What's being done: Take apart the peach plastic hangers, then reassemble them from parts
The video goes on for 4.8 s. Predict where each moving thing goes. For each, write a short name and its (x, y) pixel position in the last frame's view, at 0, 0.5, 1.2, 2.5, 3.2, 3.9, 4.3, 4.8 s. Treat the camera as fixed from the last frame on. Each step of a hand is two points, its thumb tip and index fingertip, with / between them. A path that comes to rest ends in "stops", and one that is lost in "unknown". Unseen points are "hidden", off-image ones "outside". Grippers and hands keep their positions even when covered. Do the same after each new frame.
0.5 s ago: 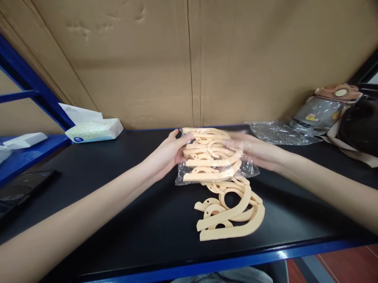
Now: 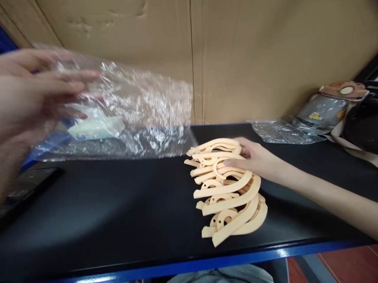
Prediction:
clear plastic bag: (225, 144) (233, 131) (279, 128) (265, 92) stops
bunch of peach hangers: (227, 185) (209, 207) stops
peach folding hanger: hidden hidden (174, 190) (229, 106) (195, 110) (194, 122) (203, 119) (216, 98)
peach hanger arm: hidden hidden hidden hidden hidden (230, 118) (226, 124) (220, 116)
peach hanger end piece: hidden hidden hidden (186, 104) (180, 113) (175, 121) stops
right hand: (223, 162)/(223, 147) (254, 121)/(249, 120) (282, 116)/(287, 107) (214, 92)/(211, 100) (217, 108)/(220, 101) (225, 116)/(223, 124) (214, 112)/(216, 124) (218, 93)/(215, 97)

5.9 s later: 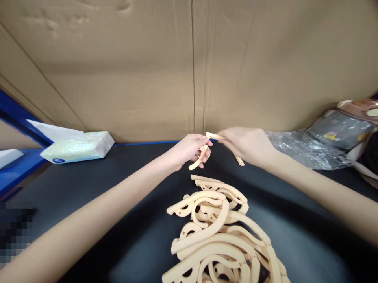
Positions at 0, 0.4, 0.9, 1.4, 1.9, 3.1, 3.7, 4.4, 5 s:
peach folding hanger: (221, 187) (221, 187) (221, 187) (221, 187) (220, 149) (199, 140) (192, 156) (222, 129) (250, 130)
peach hanger hook: hidden hidden hidden hidden hidden hidden hidden (199, 145) (212, 148)
peach hanger arm: hidden (231, 139) (241, 145) (235, 151) (236, 154) stops
peach hanger end piece: hidden (201, 139) (173, 159) (166, 152) stops
left hand: (210, 138)/(210, 145) (201, 134)/(200, 146) (184, 155)/(180, 150) (197, 177)/(194, 178) (205, 130)/(210, 140) (202, 149)/(203, 141) (204, 138)/(204, 151) (205, 129)/(204, 141) (209, 135)/(207, 148)
right hand: (223, 139)/(223, 139) (226, 127)/(221, 137) (246, 151)/(240, 150) (238, 156)/(230, 152) (218, 136)/(216, 136) (220, 137)/(223, 128) (240, 137)/(239, 141) (228, 129)/(224, 130) (231, 130)/(227, 131)

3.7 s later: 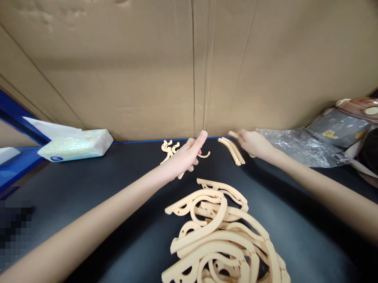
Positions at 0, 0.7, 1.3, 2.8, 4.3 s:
peach folding hanger: (192, 153) (222, 127) (251, 128) (216, 145) hidden
peach hanger hook: hidden (200, 143) (213, 146) hidden (201, 150)
peach hanger arm: hidden hidden hidden (231, 157) (241, 144)
left hand: (204, 135)/(204, 149) (205, 127)/(204, 138) (209, 133)/(207, 146) (210, 139)/(209, 145) (181, 154)/(179, 142)
right hand: (240, 135)/(238, 139) (228, 126)/(224, 128) (231, 128)/(227, 129) (218, 139)/(213, 141) (249, 152)/(244, 155)

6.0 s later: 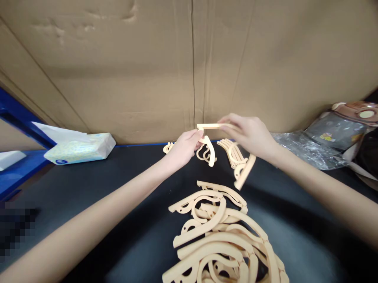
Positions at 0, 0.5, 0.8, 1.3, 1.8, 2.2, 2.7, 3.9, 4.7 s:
peach folding hanger: (230, 141) (251, 151) (278, 148) (226, 150) (207, 140) (198, 145) (201, 145) (187, 165) (209, 157)
peach hanger end piece: (209, 151) (203, 160) (159, 144) (160, 156) stops
left hand: (205, 130)/(202, 141) (200, 148)/(199, 155) (164, 141)/(162, 147) (172, 134)/(171, 146) (186, 148)/(189, 147) (199, 149)/(202, 151) (195, 157)/(202, 153) (203, 153)/(196, 168) (221, 132)/(224, 145)
right hand: (221, 127)/(219, 126) (225, 137)/(228, 142) (231, 132)/(231, 139) (242, 128)/(245, 131) (233, 139)/(232, 135) (217, 164)/(212, 149) (230, 143)/(226, 142) (240, 140)/(241, 139) (238, 144)/(236, 138)

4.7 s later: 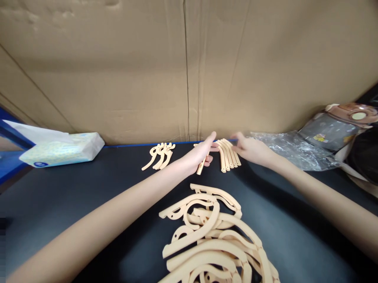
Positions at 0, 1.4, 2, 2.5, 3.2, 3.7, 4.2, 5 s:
peach folding hanger: (203, 159) (206, 138) (226, 140) (219, 143) (193, 159) (196, 161) (201, 153) hidden
peach hanger hook: hidden hidden (188, 158) hidden hidden hidden (182, 150) (182, 150)
left hand: (216, 133)/(219, 146) (198, 137)/(198, 153) (193, 137)/(193, 149) (205, 159)/(203, 148) (195, 144)/(192, 147) (188, 151)/(197, 143) (200, 144)/(203, 155) (159, 146)/(157, 147)
right hand: (234, 145)/(232, 139) (217, 141)/(214, 144) (233, 122)/(235, 120) (224, 136)/(225, 131) (206, 153)/(200, 149) (195, 161)/(198, 153) (215, 152)/(211, 155) (249, 138)/(246, 135)

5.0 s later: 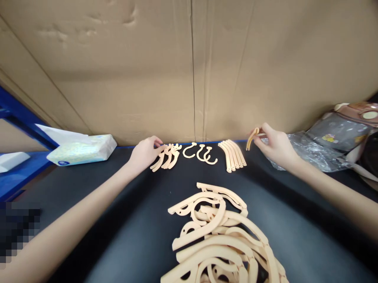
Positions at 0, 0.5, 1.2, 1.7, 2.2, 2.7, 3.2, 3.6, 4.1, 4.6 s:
peach folding hanger: (204, 214) (204, 214) (204, 214) (204, 214) (204, 214) (209, 204) (229, 164) (255, 169) (259, 157) (202, 142)
peach hanger hook: (189, 151) (193, 151) (197, 150) (193, 155) (193, 155) (193, 155) (193, 155) (193, 155) (193, 155) hidden
peach hanger arm: (252, 138) (249, 148) (244, 151) (244, 150) (240, 156) stops
left hand: (167, 146)/(165, 147) (196, 168)/(198, 160) (220, 165)/(216, 154) (231, 176)/(232, 157) (222, 180)/(223, 167) (194, 202)/(187, 193) (202, 134)/(200, 149) (199, 147)/(197, 160) (170, 142)/(168, 144) (194, 146)/(199, 151)
right hand: (254, 138)/(251, 136) (253, 156)/(250, 154) (244, 160)/(239, 155) (244, 161)/(238, 155) (241, 184)/(234, 178) (211, 191)/(207, 181) (213, 137)/(210, 137) (214, 146)/(219, 158) (232, 131)/(230, 135) (229, 139)/(240, 134)

